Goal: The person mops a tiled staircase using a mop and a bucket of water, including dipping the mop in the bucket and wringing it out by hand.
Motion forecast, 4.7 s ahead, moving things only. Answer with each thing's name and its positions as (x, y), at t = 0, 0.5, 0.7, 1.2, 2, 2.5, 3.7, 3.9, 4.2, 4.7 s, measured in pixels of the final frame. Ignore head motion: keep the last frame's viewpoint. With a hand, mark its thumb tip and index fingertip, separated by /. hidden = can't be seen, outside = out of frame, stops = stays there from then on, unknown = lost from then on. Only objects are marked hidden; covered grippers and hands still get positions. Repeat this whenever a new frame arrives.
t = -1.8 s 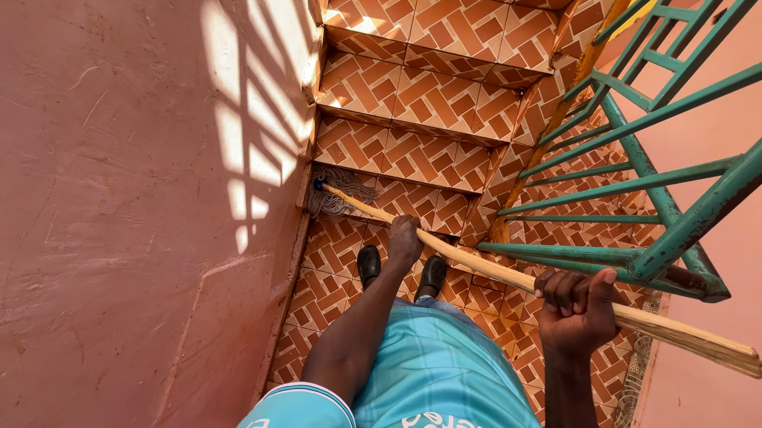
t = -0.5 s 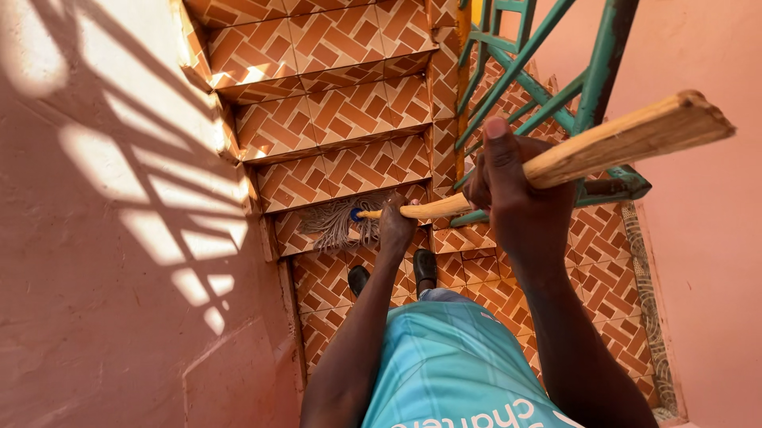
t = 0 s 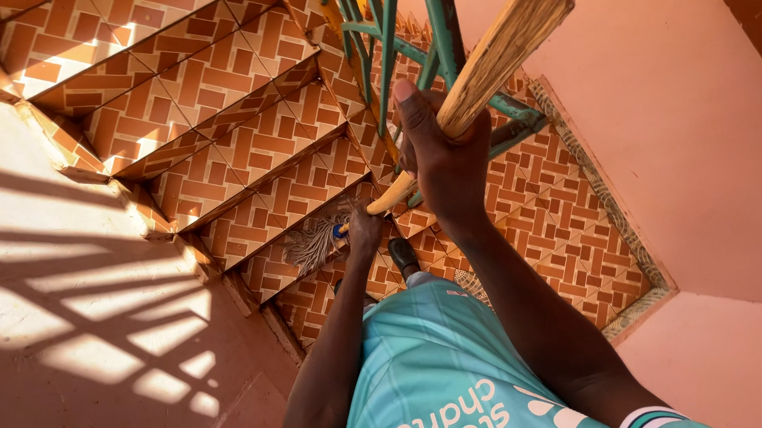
wooden-handled string mop: (391, 197) (403, 191) (395, 189) (367, 199) (338, 245) (362, 222) (377, 218) (349, 242) (356, 244) (402, 205)
left hand: (383, 205)/(380, 213) (391, 200)/(388, 209) (386, 200)/(383, 208) (369, 201)/(370, 205) (325, 239)/(326, 240) (372, 214)/(370, 211) (387, 215)/(382, 223) (349, 240)/(346, 242) (352, 233)/(350, 238) (414, 196)/(407, 200)
right hand: (407, 93)/(408, 145) (445, 83)/(443, 132) (421, 83)/(427, 137) (349, 138)/(370, 172) (350, 205)/(374, 238) (364, 174)/(396, 219) (418, 159)/(437, 200) (387, 189)/(403, 222) (391, 199)/(411, 233) (410, 176)/(433, 214)

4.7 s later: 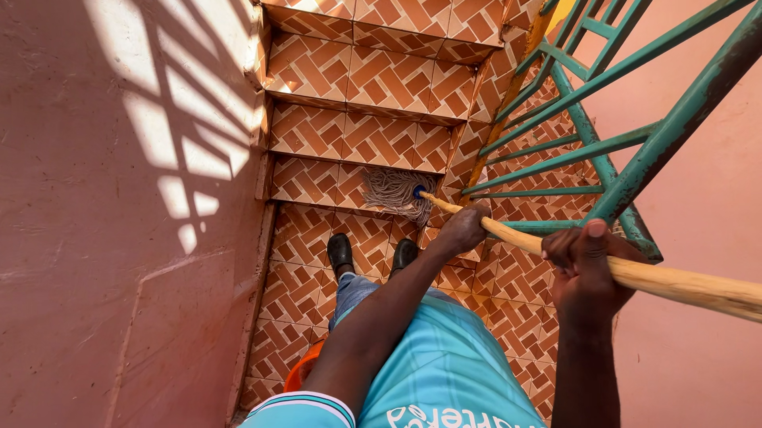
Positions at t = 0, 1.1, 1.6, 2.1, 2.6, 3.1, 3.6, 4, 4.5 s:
wooden-handled string mop: (502, 232) (433, 286) (381, 312) outside outside outside (366, 417) (381, 409) outside
left hand: (495, 230)/(486, 228) (434, 245)/(431, 256) (379, 316)/(372, 315) outside (340, 419)/(335, 420) outside (353, 332)/(355, 330) (394, 343)/(387, 344) (369, 371)/(372, 367)
right hand: (595, 225)/(568, 267) (550, 294)/(542, 330) unknown

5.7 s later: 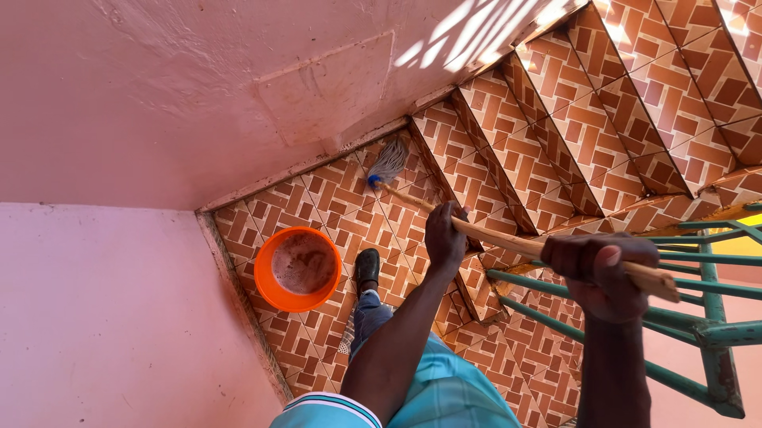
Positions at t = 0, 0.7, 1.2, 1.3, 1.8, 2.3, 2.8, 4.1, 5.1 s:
wooden-handled string mop: (469, 231) (482, 219) (473, 243) (482, 247) (461, 223) (528, 285) (490, 267) (565, 325) (475, 268)
left hand: (466, 206)/(459, 212) (479, 200)/(470, 204) (467, 221)/(459, 227) (470, 225)/(463, 233) (468, 200)/(464, 204) (509, 281)/(516, 282) (483, 246)/(475, 250) (534, 308)/(537, 308) (462, 238)/(457, 241)
right hand: (613, 255)/(606, 288) (623, 267)/(598, 299) (657, 266)/(636, 305) (683, 270)/(664, 315) (475, 268)/(487, 303) (728, 266)/(699, 322) (662, 312)/(642, 348) outside (640, 297)/(628, 335)

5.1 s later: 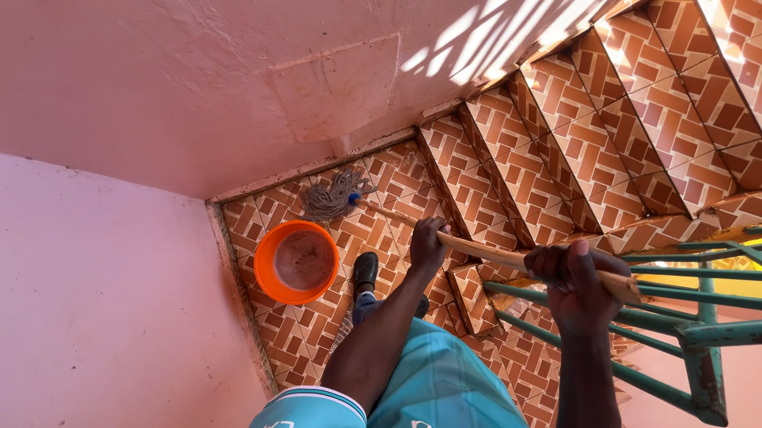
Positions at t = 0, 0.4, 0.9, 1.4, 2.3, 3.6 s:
wooden-handled string mop: (452, 241) (455, 229) (484, 262) (400, 228) (340, 186) (267, 226)
left hand: (448, 225)/(443, 227) (460, 209)/(455, 213) (475, 267)/(479, 261) (395, 219)/(393, 223) (362, 187)/(363, 183) (315, 285)/(318, 288)
right hand: (585, 245)/(577, 287) (483, 254)/(481, 285) (701, 285)/(657, 322) (532, 207)/(515, 240) (409, 60)/(420, 112) (241, 204)/(246, 206)

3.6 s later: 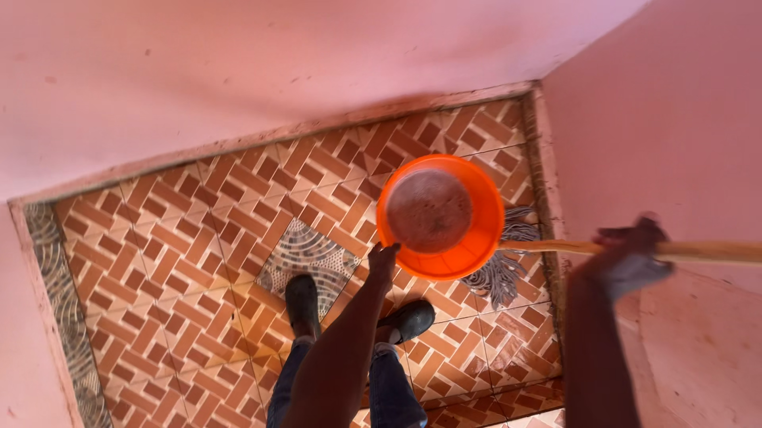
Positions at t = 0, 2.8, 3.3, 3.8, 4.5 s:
wooden-handled string mop: (571, 247) (243, 306) outside outside outside
orange plastic bucket: (439, 218) (128, 321) stops
left hand: (399, 243)/(390, 240) (240, 318)/(261, 321) outside outside outside
right hand: (647, 217)/(637, 224) (331, 319)/(343, 332) unknown

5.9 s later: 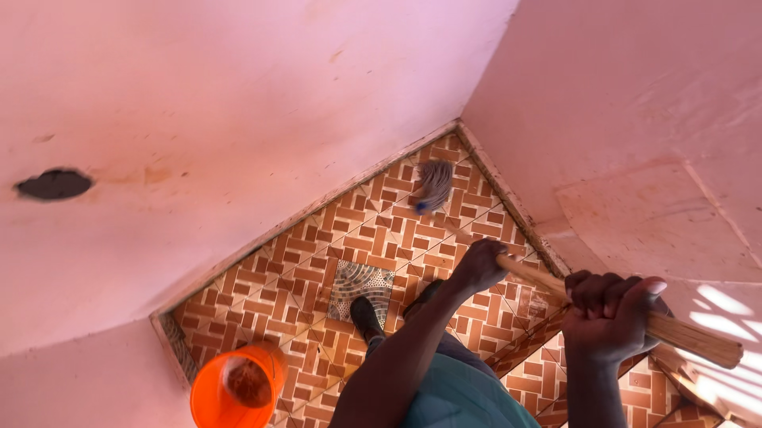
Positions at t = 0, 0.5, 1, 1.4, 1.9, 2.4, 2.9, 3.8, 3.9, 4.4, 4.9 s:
wooden-handled string mop: (512, 265) (531, 254) (528, 189) (601, 240) (579, 230) (621, 244) (686, 357) (632, 317) (660, 330) (709, 397) (630, 374)
left hand: (516, 261)/(507, 266) (508, 237)/(500, 249) (519, 191)/(512, 198) (600, 255)/(582, 263) (567, 237)/(554, 242) (599, 252)/(578, 258) (643, 374)/(626, 369) (591, 305)/(574, 304) (620, 321)/(599, 320) (657, 401)/(639, 395) (583, 364)/(580, 360)
right hand: (649, 286)/(611, 320) outside/(704, 315) (597, 222)/(593, 253) (716, 242)/(698, 256) outside/(724, 343) outside outside outside outside outside outside

